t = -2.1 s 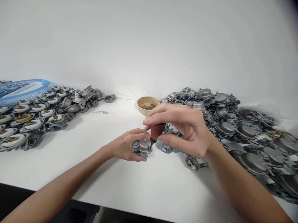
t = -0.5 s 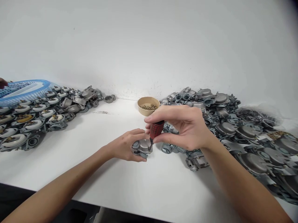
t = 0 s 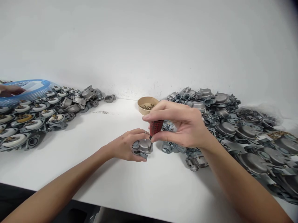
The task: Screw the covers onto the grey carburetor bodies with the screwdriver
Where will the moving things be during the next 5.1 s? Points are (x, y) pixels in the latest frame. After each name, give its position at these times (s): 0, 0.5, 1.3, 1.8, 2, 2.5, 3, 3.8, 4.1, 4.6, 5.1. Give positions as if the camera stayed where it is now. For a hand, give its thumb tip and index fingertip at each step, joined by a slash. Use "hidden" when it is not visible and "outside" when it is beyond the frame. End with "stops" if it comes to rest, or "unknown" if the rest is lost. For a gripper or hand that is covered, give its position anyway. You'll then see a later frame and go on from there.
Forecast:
red and black screwdriver: (155, 129) (155, 132) (155, 128) (133, 176) (134, 181) (143, 154) stops
grey carburetor with cover: (142, 147) (142, 146) (143, 143) (142, 135) (142, 136) (138, 130) (150, 145) (255, 108) (239, 112) (236, 111) hidden
left hand: (145, 160)/(150, 142) (146, 161)/(150, 141) (148, 156)/(151, 136) (147, 144)/(145, 127) (148, 147)/(146, 127) (143, 139)/(140, 122) (145, 146)/(156, 151) (140, 139)/(145, 135) stops
right hand: (153, 137)/(144, 122) (154, 138)/(143, 125) (154, 131)/(148, 120) (138, 175)/(119, 189) (135, 181)/(123, 193) (142, 164)/(132, 166) (149, 153)/(142, 143) (248, 103)/(257, 101) (235, 108)/(238, 109) (233, 110)/(239, 111) (181, 137)/(176, 133)

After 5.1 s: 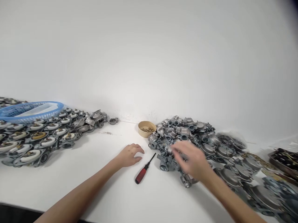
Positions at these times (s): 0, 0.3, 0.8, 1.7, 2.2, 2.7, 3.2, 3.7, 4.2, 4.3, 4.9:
grey carburetor body with white float: (68, 140) (68, 140) (68, 140) (76, 135) (102, 134) (143, 152) (146, 154) stops
left hand: (140, 157)/(144, 154) (139, 153)/(142, 152) (134, 147)/(137, 146) (82, 137)/(74, 131) (106, 136)/(106, 129) (145, 155)/(148, 148) (147, 159)/(149, 149) (143, 155)/(142, 151) (115, 129)/(114, 127) (101, 126)/(99, 123) (80, 125)/(77, 126)
right hand: (173, 153)/(170, 149) (143, 198)/(138, 192) (148, 191)/(141, 190) (148, 193)/(141, 190) (148, 193)/(141, 190) (148, 191)/(141, 190) stops

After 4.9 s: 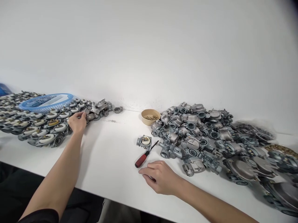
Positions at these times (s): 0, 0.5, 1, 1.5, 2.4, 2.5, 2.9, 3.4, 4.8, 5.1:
grey carburetor body with white float: (145, 142) (145, 142) (145, 142) (149, 149) (145, 142) (143, 140) (142, 141) (142, 142) stops
grey metal carburetor cover: (81, 117) (82, 114) (152, 130) (164, 136) (155, 134) (152, 134) (149, 132) (147, 134) (145, 138) (145, 138)
left hand: (85, 113)/(83, 115) (89, 110)/(88, 109) (143, 133)/(145, 133) (152, 162)/(157, 140) (144, 148)/(145, 138) (140, 146)/(143, 136) (138, 145)/(142, 136) (140, 143)/(139, 138) (139, 144)/(145, 129) (138, 137)/(145, 128)
right hand: (146, 175)/(139, 175) (147, 175)/(140, 174) (153, 152)/(162, 132) (154, 141)/(164, 127) (152, 143)/(148, 125) (151, 143)/(145, 126) (148, 143)/(143, 124) (146, 144)/(139, 122) unknown

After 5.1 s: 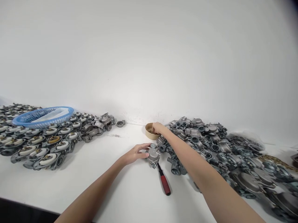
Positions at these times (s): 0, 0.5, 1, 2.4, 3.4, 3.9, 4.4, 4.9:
red and black screwdriver: (163, 178) (163, 178) (163, 178) (163, 178) (163, 178) (163, 178) (163, 182) (197, 145)
grey carburetor body with white float: (153, 159) (152, 158) (152, 158) (152, 158) (152, 158) (153, 157) (152, 157) (157, 166)
grey metal carburetor cover: (154, 154) (153, 154) (153, 154) (153, 154) (153, 154) (153, 153) (152, 154) (157, 163)
left hand: (150, 154)/(153, 144) (146, 142)/(150, 143) (142, 138)/(143, 140) (145, 150)/(144, 149) (148, 155)/(148, 155) (152, 160)/(150, 150) (155, 163)/(156, 146) (163, 174)/(165, 154)
right hand: (152, 133)/(154, 131) (151, 133)/(153, 130) (150, 127)/(151, 126) (153, 187)/(147, 191) (163, 153)/(162, 155) (164, 151)/(161, 152) (171, 184)/(166, 190) (205, 146)/(200, 140)

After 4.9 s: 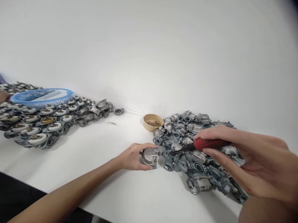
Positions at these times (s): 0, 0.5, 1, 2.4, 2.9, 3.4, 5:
red and black screwdriver: (198, 145) (185, 153) (183, 152) hidden hidden (176, 151) (177, 156)
grey carburetor body with white float: (149, 159) (152, 172) (154, 172) (153, 174) (154, 169) (153, 171) (154, 174)
grey metal carburetor cover: (149, 155) (154, 170) (155, 170) (153, 172) (154, 167) (153, 168) (155, 171)
left hand: (153, 169)/(158, 148) (157, 184)/(165, 158) (158, 182)/(167, 161) (155, 182)/(162, 170) (156, 178)/(165, 168) (156, 175)/(163, 169) (158, 175)/(164, 169)
right hand: (210, 148)/(203, 139) (186, 147)/(187, 152) (182, 147)/(184, 153) unknown

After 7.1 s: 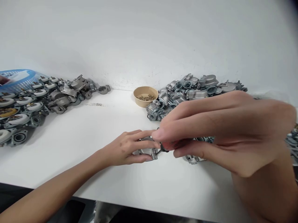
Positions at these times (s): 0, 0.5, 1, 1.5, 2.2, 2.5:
red and black screwdriver: (169, 146) (169, 142) (170, 137) (170, 139) (166, 141) (169, 138)
grey carburetor body with white float: (148, 151) (139, 151) (142, 151) (147, 150) stops
grey metal carburetor cover: (148, 149) (141, 149) (143, 149) (150, 147) (148, 148) (148, 145)
left hand: (151, 159)/(159, 150) (140, 167)/(147, 138) (144, 164)/(152, 147) (153, 159)/(157, 141) (149, 167)/(157, 141) (153, 167)/(156, 138)

